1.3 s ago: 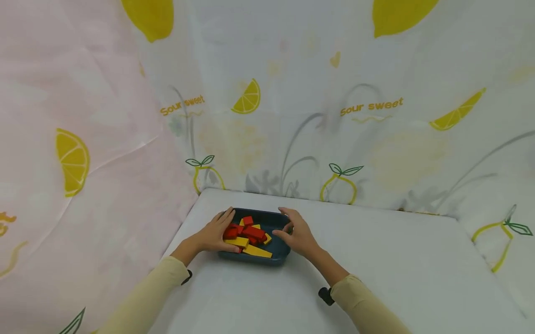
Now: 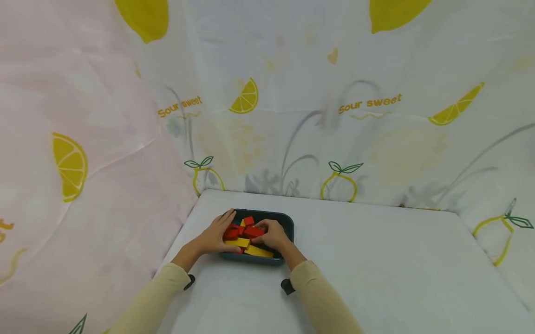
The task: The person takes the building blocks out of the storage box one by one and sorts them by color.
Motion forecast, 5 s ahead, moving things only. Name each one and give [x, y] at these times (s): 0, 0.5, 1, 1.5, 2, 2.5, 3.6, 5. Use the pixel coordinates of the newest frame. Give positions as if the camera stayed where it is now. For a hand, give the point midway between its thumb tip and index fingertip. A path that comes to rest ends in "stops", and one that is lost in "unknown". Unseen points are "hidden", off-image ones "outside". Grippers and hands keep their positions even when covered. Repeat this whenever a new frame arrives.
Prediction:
red rectangular block: [253, 232] [253, 231] [254, 227] [254, 224] [255, 223] [267, 219] [305, 226] [303, 227]
right hand: [248, 234] [248, 233] [248, 229] [248, 228] [250, 227] [262, 222] [300, 228] [299, 229]

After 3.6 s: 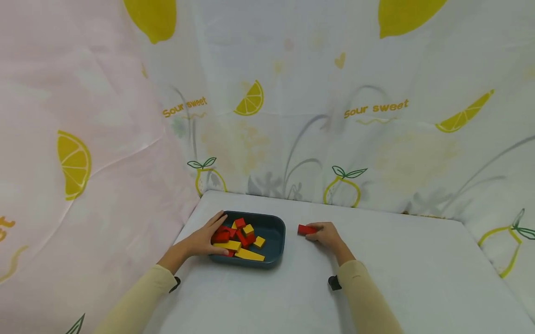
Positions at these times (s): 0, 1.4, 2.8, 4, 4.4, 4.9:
right hand: [302, 232] [301, 233] [302, 230] [226, 233] [214, 237] [213, 239]

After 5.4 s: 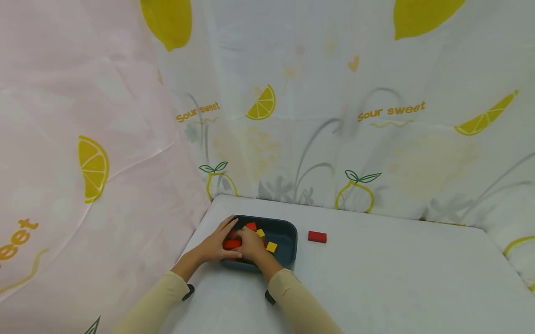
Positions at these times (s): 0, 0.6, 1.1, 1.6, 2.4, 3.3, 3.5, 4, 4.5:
red rectangular block: [232, 244] [233, 245] [232, 241] [250, 237] [293, 226] [329, 228] [335, 230] [341, 237] [340, 237]
right hand: [226, 246] [227, 247] [226, 244] [245, 239] [288, 231] [324, 232] [330, 234] [336, 239] [335, 241]

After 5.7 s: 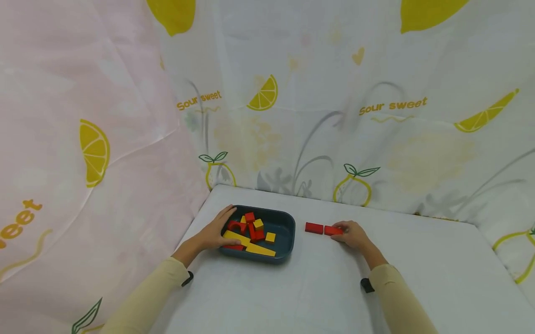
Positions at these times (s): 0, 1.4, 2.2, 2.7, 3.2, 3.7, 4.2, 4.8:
right hand: [328, 233] [323, 233] [319, 232] [319, 232] [319, 231] [320, 224] [308, 213] [280, 219]

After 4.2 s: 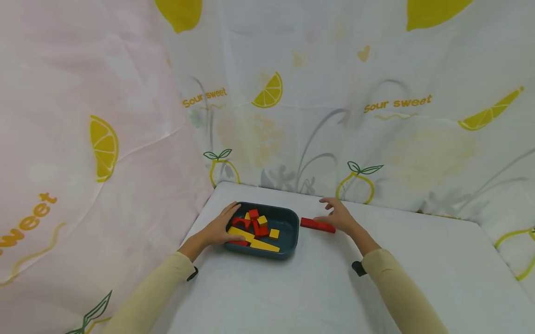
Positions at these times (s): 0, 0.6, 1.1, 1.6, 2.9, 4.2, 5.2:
red arch block: [242, 222] [242, 222] [242, 222] [242, 222] [241, 223] [262, 216] [257, 222]
right hand: [312, 211] [284, 216] [265, 216] [244, 226] [239, 230] [253, 218] [251, 225]

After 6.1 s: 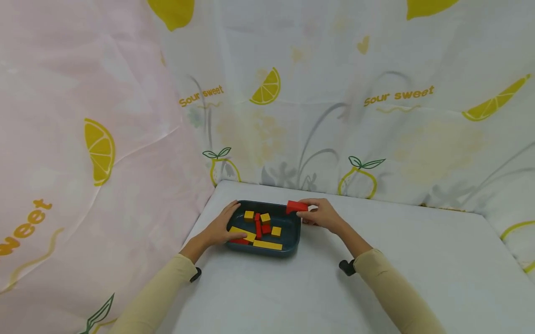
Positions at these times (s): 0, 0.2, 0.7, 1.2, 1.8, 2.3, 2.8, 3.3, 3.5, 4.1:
red arch block: [298, 207] [316, 207] [352, 216] [353, 222] [352, 223] stops
right hand: [292, 210] [312, 210] [347, 217] [349, 224] [348, 226] [347, 227] stops

